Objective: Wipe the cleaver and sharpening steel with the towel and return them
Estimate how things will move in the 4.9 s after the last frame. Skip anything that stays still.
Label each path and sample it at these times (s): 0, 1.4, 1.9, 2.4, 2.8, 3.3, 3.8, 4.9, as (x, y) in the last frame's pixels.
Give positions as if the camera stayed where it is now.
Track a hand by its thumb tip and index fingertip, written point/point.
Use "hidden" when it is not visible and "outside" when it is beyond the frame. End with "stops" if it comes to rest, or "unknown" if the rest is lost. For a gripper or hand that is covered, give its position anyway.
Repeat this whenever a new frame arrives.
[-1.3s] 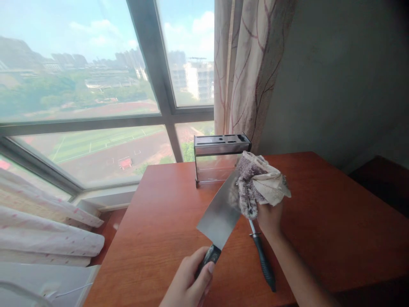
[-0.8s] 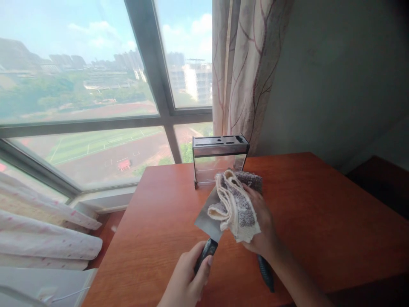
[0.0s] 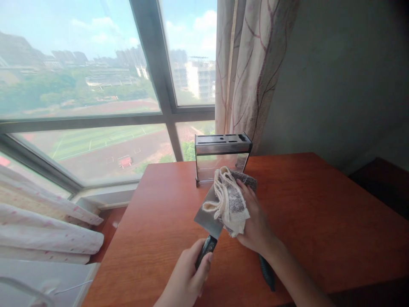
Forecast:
steel cleaver with black handle: (210, 221) hidden (210, 218) (215, 196) (203, 193) (210, 214) (202, 207) (214, 219)
gray and cream towel: (229, 201) (204, 238) (227, 196) (209, 244) (211, 242) (230, 193) (218, 210) (239, 191)
right hand: (231, 222)/(232, 188) (212, 268)/(200, 224) (231, 215)/(226, 184) (215, 268)/(205, 247) (216, 265)/(205, 236) (231, 210)/(231, 179) (221, 234)/(221, 197) (239, 203)/(237, 176)

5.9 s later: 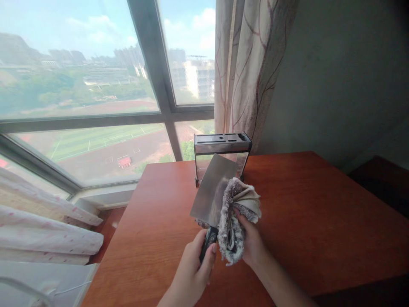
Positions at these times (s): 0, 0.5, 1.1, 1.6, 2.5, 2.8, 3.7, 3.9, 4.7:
steel cleaver with black handle: (212, 198) (217, 214) (213, 204) (213, 211) (206, 214) (205, 212) (212, 193) (230, 172) (216, 173)
gray and cream towel: (237, 217) (246, 204) (237, 229) (235, 223) (231, 212) (231, 226) (237, 207) (230, 212) (231, 211)
left hand: (216, 247)/(219, 244) (218, 265)/(221, 265) (210, 251)/(210, 242) (192, 251)/(206, 260) (206, 224)/(204, 239) (204, 220)/(205, 230) (210, 224)/(213, 227) (216, 225)/(221, 227) (215, 221)/(221, 231)
right hand: (235, 209)/(228, 206) (241, 195)/(245, 186) (236, 217)/(234, 210) unknown

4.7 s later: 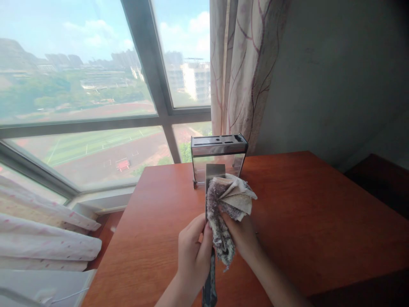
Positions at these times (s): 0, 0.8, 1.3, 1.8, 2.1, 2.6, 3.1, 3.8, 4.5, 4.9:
steel cleaver with black handle: (212, 175) (215, 229) (199, 208) (215, 230) (214, 232) (216, 244) (215, 237) (214, 234) (205, 223) (207, 214)
gray and cream towel: (228, 213) (236, 196) (222, 226) (236, 196) (239, 192) (234, 198) (233, 189) (241, 194) (247, 196) (238, 215)
left hand: (212, 224)/(218, 233) (208, 229)/(212, 240) (202, 216)/(209, 217) (207, 231)/(210, 242) (205, 234)/(206, 247) (208, 237)/(200, 255) (206, 233)/(204, 249) (206, 230)/(208, 243) (197, 225)/(200, 235) (201, 226)/(203, 240)
right hand: (218, 207)/(218, 197) (229, 191)/(232, 181) (215, 215)/(221, 201) (228, 190)/(232, 178) (233, 185)/(236, 175) (235, 205)/(226, 188) (229, 189)/(230, 178) (243, 199)/(233, 182) (247, 193)/(248, 184) (233, 213)/(236, 199)

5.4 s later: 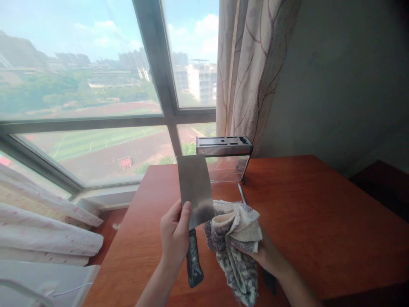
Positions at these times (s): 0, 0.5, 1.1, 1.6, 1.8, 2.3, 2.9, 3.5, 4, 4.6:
steel cleaver with black handle: (197, 200) (223, 176) (216, 208) (220, 209) (240, 184) (219, 178) (205, 193) (189, 202) (191, 204) (226, 202)
gray and cream towel: (235, 243) (240, 230) (245, 216) (253, 214) (238, 219) (227, 219) (232, 226) (222, 221) (224, 221) (198, 216)
left hand: (191, 205)/(191, 219) (214, 219)/(219, 220) (211, 228)/(222, 213) (209, 228)/(219, 213) (216, 230)/(224, 224) (216, 231)/(226, 228) (201, 208)/(204, 215) (186, 210)/(185, 222) (187, 214)/(188, 224) (213, 235)/(223, 220)

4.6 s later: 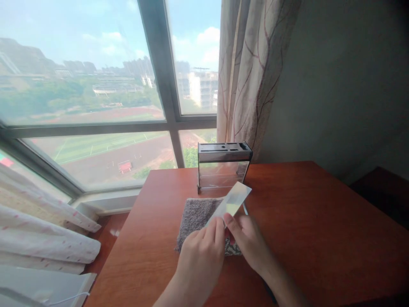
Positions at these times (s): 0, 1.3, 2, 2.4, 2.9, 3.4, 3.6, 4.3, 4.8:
steel cleaver with black handle: (228, 206) (262, 204) (263, 197) (261, 197) (249, 198) (262, 190) (264, 193) (264, 194) (271, 195)
gray and cream towel: (201, 219) (207, 224) (229, 225) (227, 234) (233, 267) (225, 218) (216, 218) (217, 231) (213, 230)
left hand: (215, 237)/(224, 223) (194, 224)/(196, 216) (223, 246)/(221, 209) (227, 245)/(230, 229) (234, 278)/(241, 259) (213, 233)/(227, 209) (206, 228)/(213, 206) (227, 230)/(221, 203) (209, 206)/(209, 206)
right hand: (226, 215)/(229, 237) (267, 201)/(266, 214) (260, 198)/(255, 224) (260, 203)/(256, 226) (255, 193)/(255, 211) (265, 187)/(264, 196) (267, 190)/(269, 198) (266, 190)/(265, 201) (272, 197)/(265, 201)

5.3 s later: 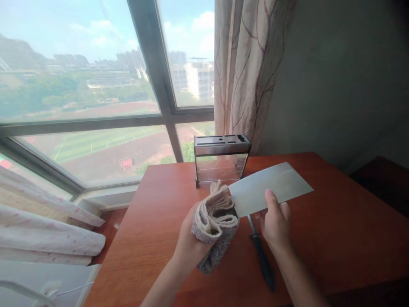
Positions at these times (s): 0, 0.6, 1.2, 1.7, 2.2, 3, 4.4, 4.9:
steel cleaver with black handle: (265, 190) (263, 188) (264, 190) (263, 200) (266, 196) (251, 192) (245, 197) (245, 195)
gray and cream towel: (215, 225) (221, 216) (219, 211) (214, 203) (215, 208) (210, 256) hidden (204, 210)
left hand: (220, 227)/(213, 200) (214, 231)/(228, 210) (219, 220)/(228, 209) (213, 214)/(221, 201) (219, 222)/(229, 213) (213, 244)/(226, 221) unknown
right hand: (269, 189)/(263, 197) (263, 188)/(260, 199) (256, 193)/(248, 195) (250, 200)/(243, 199) (254, 200)/(248, 197) (255, 191)/(248, 200) (242, 200)/(243, 218) (238, 203)/(240, 220)

